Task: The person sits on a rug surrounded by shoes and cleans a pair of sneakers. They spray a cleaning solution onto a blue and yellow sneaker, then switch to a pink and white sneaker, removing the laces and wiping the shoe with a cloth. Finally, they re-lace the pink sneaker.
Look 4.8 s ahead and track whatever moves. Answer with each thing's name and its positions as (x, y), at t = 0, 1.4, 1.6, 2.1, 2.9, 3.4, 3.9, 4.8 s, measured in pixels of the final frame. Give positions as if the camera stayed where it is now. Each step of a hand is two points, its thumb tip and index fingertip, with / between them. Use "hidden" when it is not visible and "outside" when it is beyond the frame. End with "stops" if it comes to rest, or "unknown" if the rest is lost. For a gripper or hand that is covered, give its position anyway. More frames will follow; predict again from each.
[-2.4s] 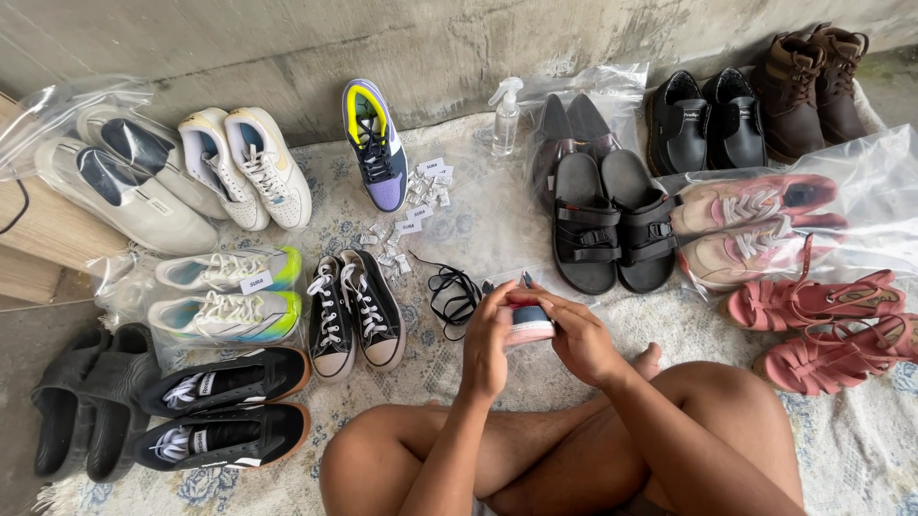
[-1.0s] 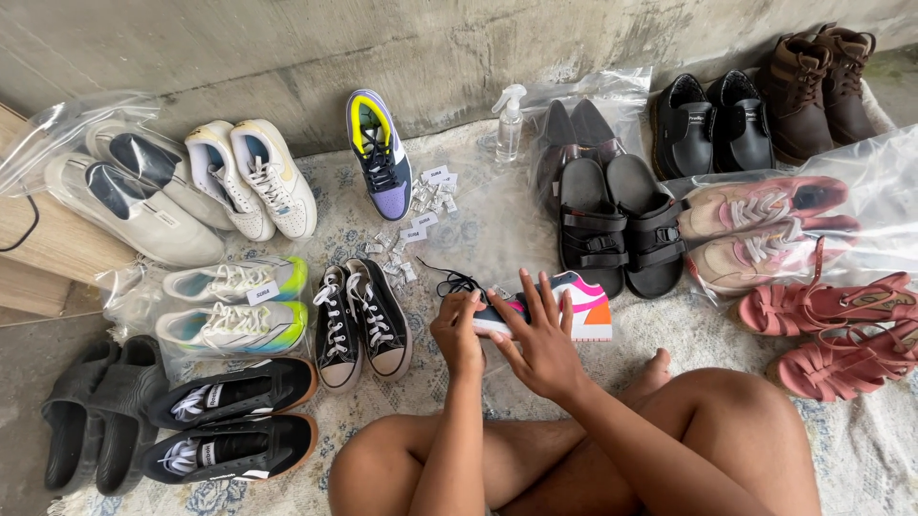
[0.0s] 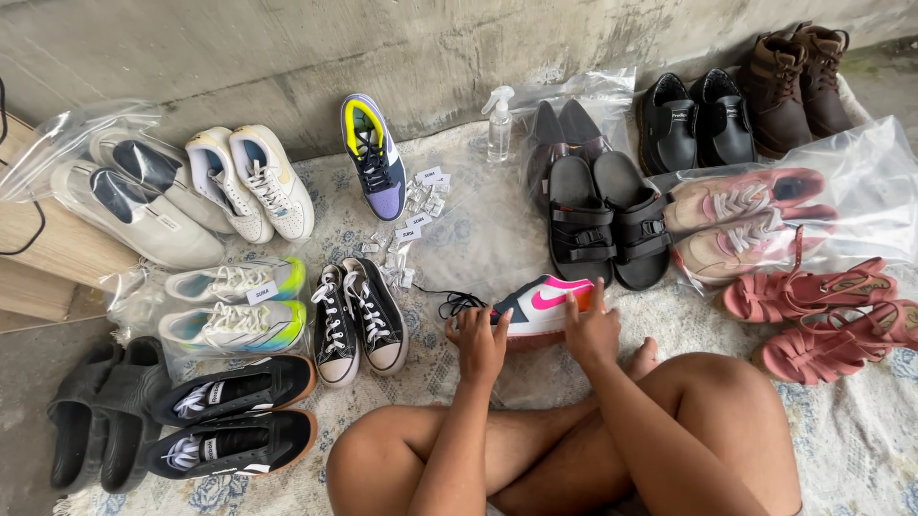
pink and white sneaker: (531, 311) (504, 307) (509, 316) (503, 304) stops
left hand: (512, 311)/(492, 310) (498, 310)/(468, 300) (499, 321)/(470, 315) (495, 305)/(466, 297) (488, 302)/(462, 292) (491, 322)/(492, 295) (484, 312)/(456, 301) (425, 317)/(406, 302)
right hand: (568, 296)/(599, 280) (516, 307)/(562, 276) (515, 315)/(562, 283) (520, 304)/(560, 277) (526, 296)/(554, 271) (494, 322)/(483, 293) (487, 337)/(479, 310) (519, 319)/(536, 288)

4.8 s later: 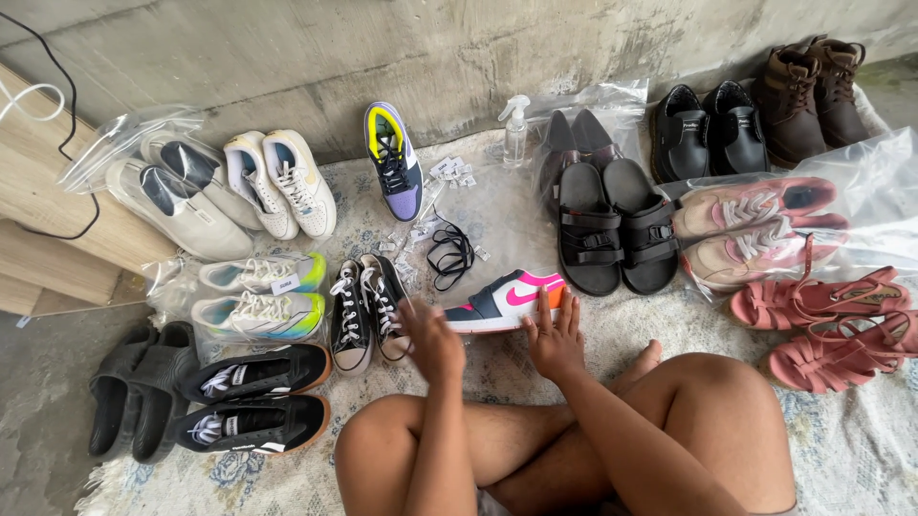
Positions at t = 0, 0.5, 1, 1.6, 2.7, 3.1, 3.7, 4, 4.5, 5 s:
left hand: (434, 311)/(417, 296) (478, 308)/(465, 285) (489, 316)/(482, 295) (505, 319)/(507, 291) (485, 314)/(471, 290) (480, 319)/(473, 290) (477, 336)/(483, 296) (492, 317)/(482, 295) (484, 327)/(492, 296) (449, 316)/(431, 305)
right hand: (525, 317)/(542, 288) (525, 320)/(542, 290) (521, 300)/(524, 274) (523, 306)/(527, 279) (534, 305)/(562, 280) (543, 305)/(560, 281) (540, 304)/(541, 279) (523, 308)/(546, 275) (503, 312)/(503, 286) (517, 310)/(544, 279)

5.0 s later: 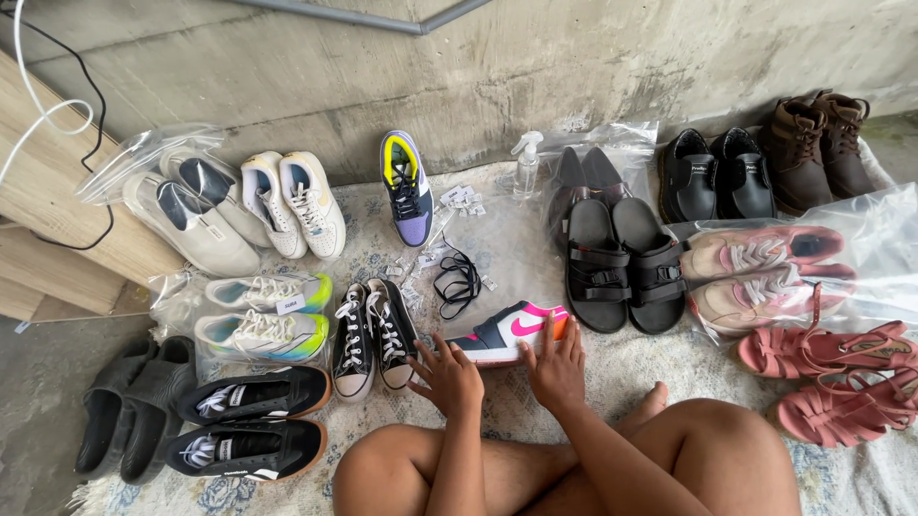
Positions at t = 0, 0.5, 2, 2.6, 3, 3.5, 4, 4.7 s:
pink and white sneaker: (505, 335) (506, 336) (505, 335) (502, 332) (492, 338) (505, 343) (514, 353) (516, 339)
left hand: (453, 345)/(435, 333) (519, 356)/(505, 327) (518, 354)/(510, 332) (534, 345)/(513, 317) (540, 345)/(515, 310) (524, 357)/(529, 315) (509, 350)/(502, 320) (507, 327)/(502, 303)
right hand: (522, 343)/(550, 313) (521, 346)/(549, 314) (519, 355)/(544, 306) (552, 317)/(551, 293) (545, 323)/(537, 293) (549, 330)/(534, 286) (518, 346)/(511, 314) (531, 325)/(514, 304)

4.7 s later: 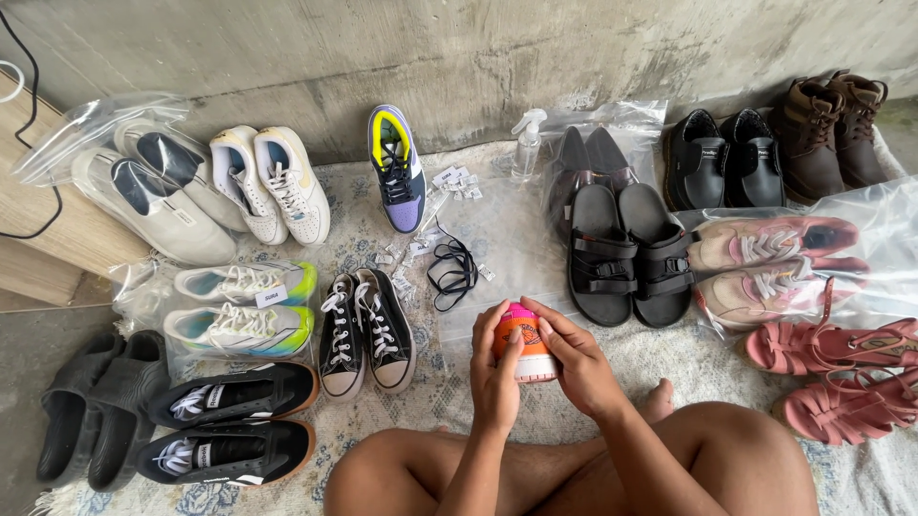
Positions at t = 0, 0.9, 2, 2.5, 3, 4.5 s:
pink and white sneaker: (525, 343) (515, 352) (522, 351) (523, 362) (520, 365) (523, 345)
left hand: (517, 332)/(510, 303) (507, 347)/(498, 322) (510, 343)/(504, 306) (515, 348)/(505, 311) (508, 348)/(514, 318) (475, 332)/(469, 318)
right hand: (541, 327)/(522, 302) (527, 350)/(513, 322) (529, 350)/(526, 320) (535, 339)/(520, 332) (528, 341)/(526, 341) (482, 359)/(483, 329)

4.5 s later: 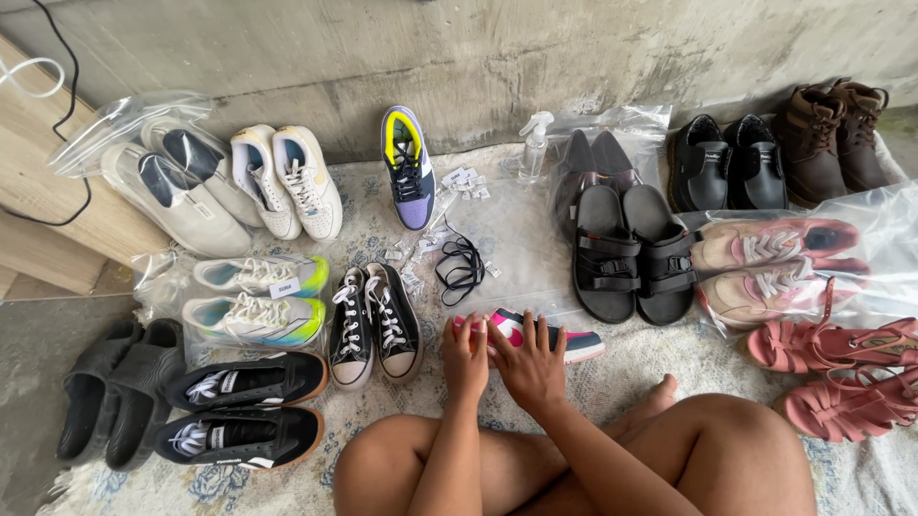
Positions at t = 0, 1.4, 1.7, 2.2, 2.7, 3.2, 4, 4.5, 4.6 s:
left hand: (481, 324)/(475, 311) (455, 339)/(435, 340) (546, 355)/(544, 323) (500, 342)/(483, 315) (499, 341)/(482, 315) (499, 339)/(483, 313) (501, 340)/(487, 314) (514, 352)/(505, 322) (483, 340)/(461, 321)
right hand: (488, 350)/(489, 321) (539, 334)/(541, 318) (543, 346)/(541, 322) (536, 336)/(542, 318) (568, 330)/(573, 316) (535, 336)/(537, 320) (567, 328)/(569, 319) stops

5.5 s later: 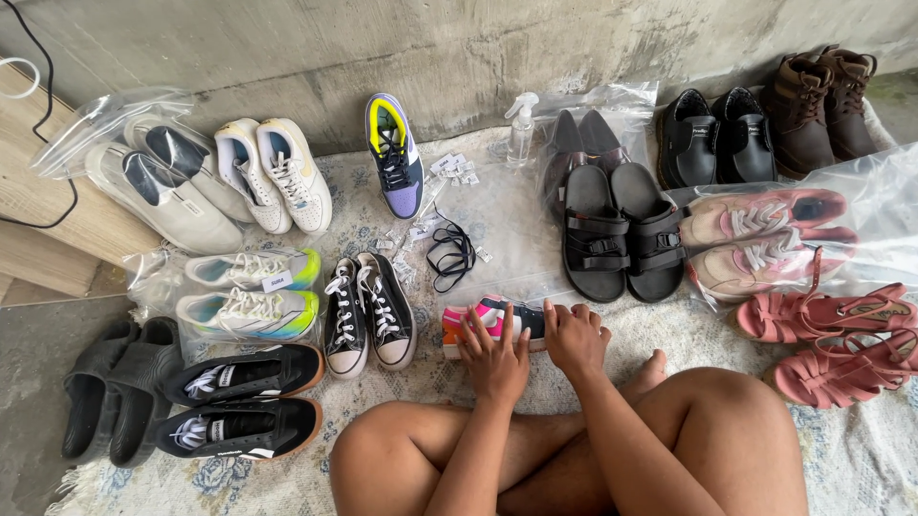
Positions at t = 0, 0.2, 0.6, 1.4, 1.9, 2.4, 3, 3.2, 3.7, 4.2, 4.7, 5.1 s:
pink and white sneaker: (506, 325) (507, 327) (509, 336) (506, 315) (504, 323) (502, 316) (498, 319) (499, 320) (502, 318) (508, 303) (506, 288) (504, 295)
left hand: (528, 332)/(506, 306) (526, 324)/(486, 303) (508, 304)/(491, 312) (532, 312)/(536, 312) (532, 307)/(537, 311) (497, 294)/(486, 282) (477, 306)/(472, 299) (483, 312)/(473, 293) (497, 324)/(474, 308) (522, 320)/(493, 296) (492, 312)/(498, 303) (490, 311)/(492, 308)
right hand: (546, 303)/(551, 314) (538, 304)/(552, 313) (553, 300)/(559, 313) (542, 303)/(536, 285) (538, 310)/(537, 297) (522, 305)/(522, 289) (505, 318)/(518, 300) (510, 318)/(519, 297) (512, 333)/(522, 305) (521, 315)/(528, 287) (526, 307)/(502, 302) (527, 317)/(506, 306)

